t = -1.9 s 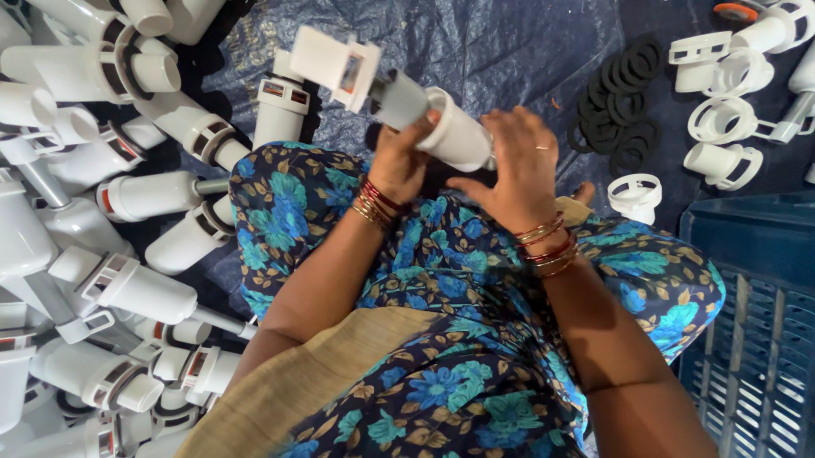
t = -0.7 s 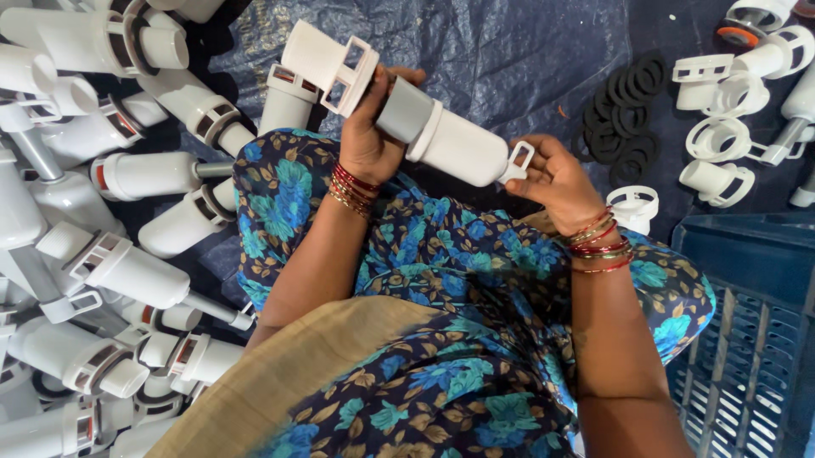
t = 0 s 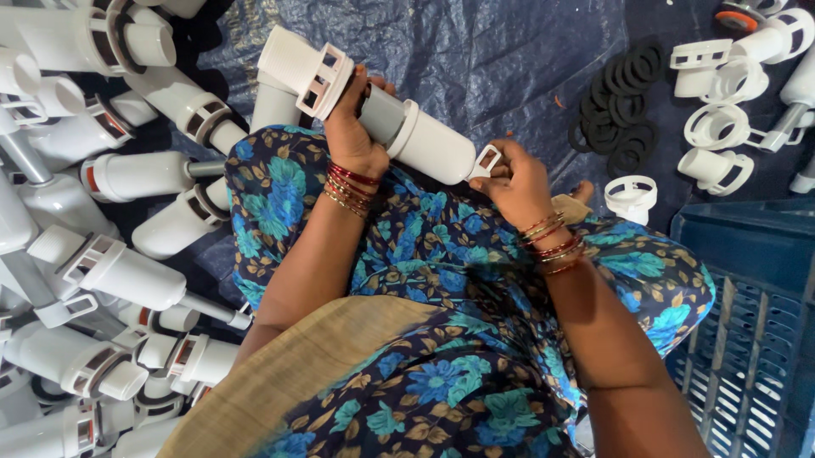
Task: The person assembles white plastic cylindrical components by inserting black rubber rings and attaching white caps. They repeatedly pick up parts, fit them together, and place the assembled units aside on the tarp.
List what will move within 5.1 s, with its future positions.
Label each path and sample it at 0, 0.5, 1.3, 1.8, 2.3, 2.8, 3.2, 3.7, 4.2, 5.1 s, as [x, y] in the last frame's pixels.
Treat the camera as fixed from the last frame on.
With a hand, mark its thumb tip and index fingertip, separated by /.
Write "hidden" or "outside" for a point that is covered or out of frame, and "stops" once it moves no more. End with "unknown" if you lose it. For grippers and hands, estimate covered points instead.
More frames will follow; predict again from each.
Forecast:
white slotted base cap: [306, 71] [301, 64] [287, 69] [287, 73] [294, 69] [287, 74] [287, 71] [289, 78] [290, 76] [298, 74]
grey tube with float: [382, 114] [377, 110] [368, 103] [360, 103] [365, 104] [363, 103] [364, 105] [369, 106] [373, 106] [377, 109]
white cylindrical cup housing: [433, 145] [437, 145] [434, 130] [432, 133] [435, 135] [435, 131] [434, 135] [441, 131] [441, 133] [443, 138]
small white loop clip: [485, 163] [488, 181] [489, 155] [498, 156] [494, 163] [497, 154] [491, 162] [505, 142] [502, 155] [505, 159]
left hand: [360, 73]/[362, 73] [358, 69]/[363, 70] [343, 68]/[351, 65] [336, 61]/[350, 68] [344, 62]/[354, 66] [338, 64]/[349, 67] [341, 65]/[353, 69] [342, 71]/[351, 69] [346, 69]/[356, 71] [354, 71]/[362, 73]
right hand: [474, 181]/[485, 150] [498, 161]/[476, 165] [516, 154]/[481, 159] [510, 161]/[544, 132] [473, 186]/[502, 137] [507, 170]/[519, 142] [486, 174]/[495, 141] [519, 160]/[537, 127] [542, 149]/[510, 139] [512, 158]/[501, 141]

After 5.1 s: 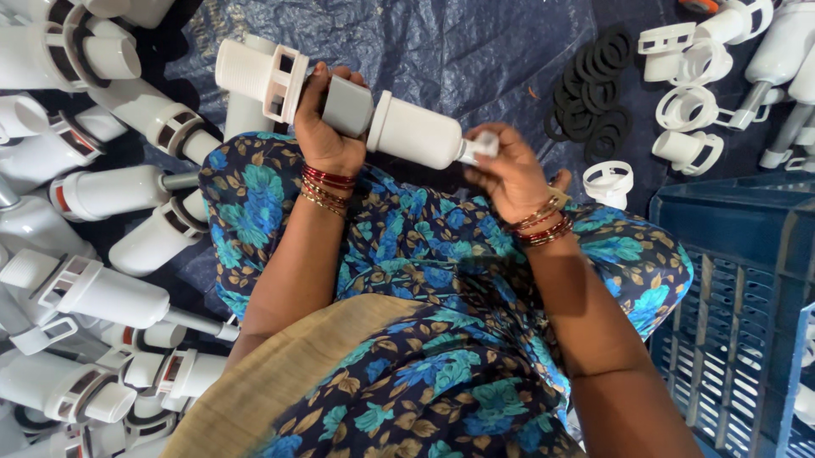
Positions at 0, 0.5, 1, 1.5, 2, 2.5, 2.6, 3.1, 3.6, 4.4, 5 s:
white slotted base cap: [261, 76] [258, 79] [262, 77] [256, 80] [244, 88] [276, 82] [277, 85] [285, 84] [298, 93] [321, 72] [350, 90]
grey tube with float: [346, 107] [343, 105] [345, 105] [340, 100] [342, 100] [370, 116] [370, 118] [379, 123] [381, 132] [401, 122] [398, 140]
white cylindrical cup housing: [415, 131] [414, 127] [419, 131] [418, 122] [511, 108] [600, 91] [596, 92] hidden hidden hidden hidden
small white loop clip: [480, 148] [469, 153] [478, 151] [492, 139] [487, 128] [481, 117] stops
left hand: [318, 69]/[327, 71] [313, 69]/[320, 67] [317, 67]/[325, 70] [308, 66]/[320, 67] [291, 66]/[314, 64] [326, 74]/[335, 77] [330, 76]/[336, 79] [341, 77]/[352, 80] [346, 89]/[353, 94] [371, 77]/[388, 78] [348, 61]/[353, 57]
right hand: [485, 146]/[474, 130] [494, 141]/[477, 128] [489, 134]/[469, 132] [489, 130]/[503, 101] [528, 110]/[548, 88] [654, 114]/[586, 98] [661, 119]/[603, 104] outside [743, 221]/[700, 195] [426, 160]/[441, 126] [416, 179]/[439, 160]

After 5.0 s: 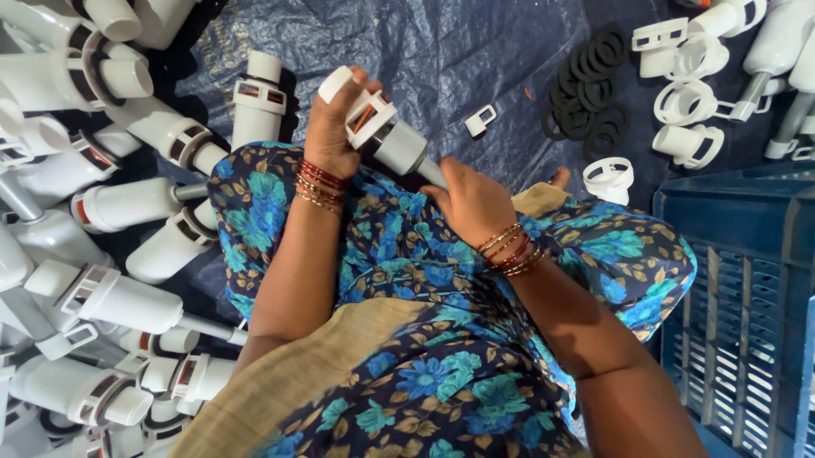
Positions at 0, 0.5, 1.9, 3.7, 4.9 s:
white slotted base cap: [358, 107] [321, 92] [350, 103] outside hidden
grey tube with float: [406, 153] [510, 159] outside hidden hidden
left hand: [355, 80]/[360, 75] [288, 61]/[303, 63] [329, 67]/[342, 66] [427, 111]/[428, 106] [434, 115]/[436, 112]
right hand: [424, 190]/[446, 170] [502, 208]/[494, 205] outside outside [621, 113]/[622, 113]

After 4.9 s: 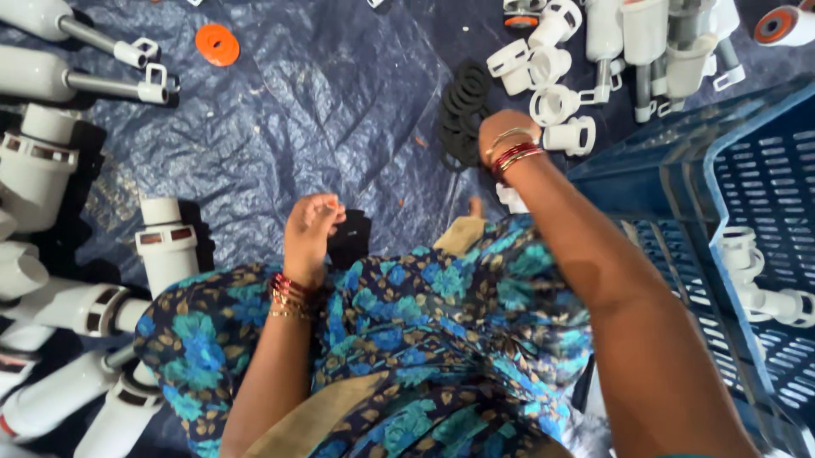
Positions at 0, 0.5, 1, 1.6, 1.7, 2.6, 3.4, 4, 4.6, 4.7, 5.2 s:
white valve body with orange seal: [522, 10] outside [335, 47] [177, 342] [193, 336] [371, 209] [305, 205] [283, 237] [303, 217] [306, 216] [306, 209]
white slotted base cap: [512, 197] [512, 197] [512, 197] [512, 197] [512, 197] [512, 197] [520, 170] [379, 227] [378, 230] [378, 231] [371, 221]
left hand: [330, 205]/[333, 200] [326, 205]/[329, 201] [332, 196]/[327, 184] [251, 217]/[294, 184] [253, 217]/[299, 185] [354, 224]/[341, 206] [288, 203]/[289, 194] [362, 240]/[365, 205] [362, 232]/[364, 202] [363, 234]/[364, 204] [350, 225]/[348, 203]
right hand: [494, 139]/[497, 137] [508, 10]/outside [433, 121]/[426, 96] [388, 285]/[374, 274] [380, 292]/[368, 280] [428, 221]/[432, 186] [527, 162]/[536, 152] [406, 211]/[396, 197] [394, 219]/[393, 199] [396, 220]/[393, 200] [390, 214]/[387, 196]

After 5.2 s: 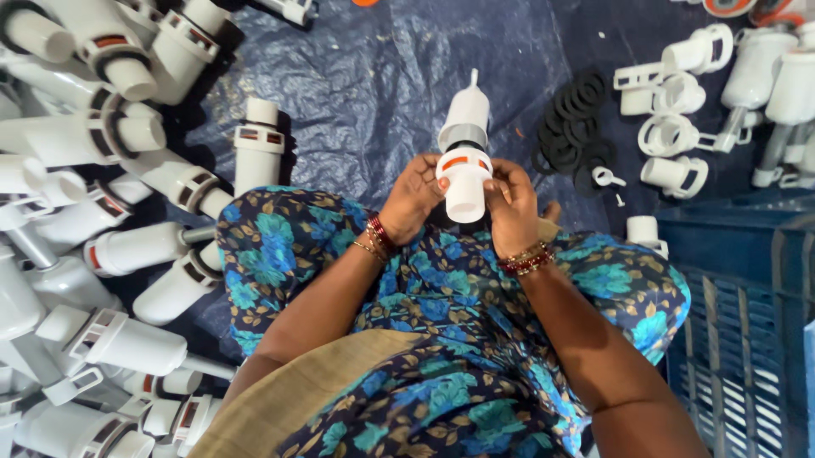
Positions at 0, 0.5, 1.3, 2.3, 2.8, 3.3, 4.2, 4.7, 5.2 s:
white valve body with orange seal: [466, 121] [464, 119] [468, 137] [468, 120] [475, 176] [449, 191] [435, 183] [437, 210] [459, 207]
white slotted base cap: [465, 182] [453, 176] [453, 209] [456, 192] [392, 156] [398, 169] [392, 151] [407, 172] [436, 178]
left hand: [446, 178]/[449, 159] [432, 166]/[442, 154] [441, 198]/[451, 176] [461, 216]/[450, 155] [340, 125]/[410, 124] [415, 161]/[420, 139] [407, 151]/[417, 130] [415, 176]/[417, 154] [449, 188]/[441, 152]
right hand: [484, 183]/[487, 165] [466, 191]/[474, 170] [454, 204]/[464, 177] [468, 186]/[476, 170] [482, 213]/[499, 146] [447, 215]/[462, 166] [427, 205]/[434, 144] [424, 240]/[425, 173] [431, 243]/[440, 172]

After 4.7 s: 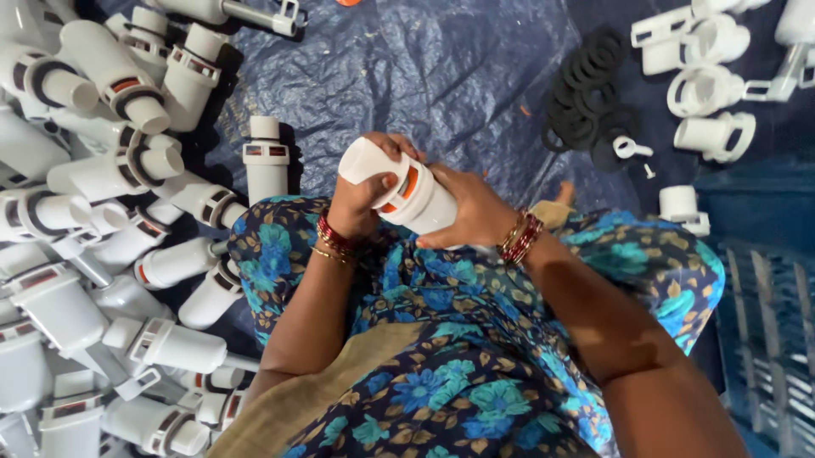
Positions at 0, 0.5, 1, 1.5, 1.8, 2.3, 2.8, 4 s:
white valve body with orange seal: [428, 206] [444, 201] [445, 232] [455, 184] [461, 186] [461, 201] [451, 210] [450, 189]
white slotted base cap: [379, 173] [395, 176] [411, 198] [407, 162] [411, 164] [413, 184] [420, 184] [418, 174]
left hand: [391, 176]/[395, 152] [420, 185]/[410, 148] [425, 219]/[424, 162] [428, 157]/[399, 122] [436, 162]/[407, 130] [449, 191]/[419, 156] [452, 199]/[440, 159] [447, 190]/[426, 155]
right hand: [422, 236]/[416, 169] [426, 240]/[426, 166] [446, 269]/[413, 202] [429, 214]/[444, 142] [433, 217]/[442, 147] [433, 238]/[438, 161] [431, 255]/[418, 176] [415, 226]/[423, 152]

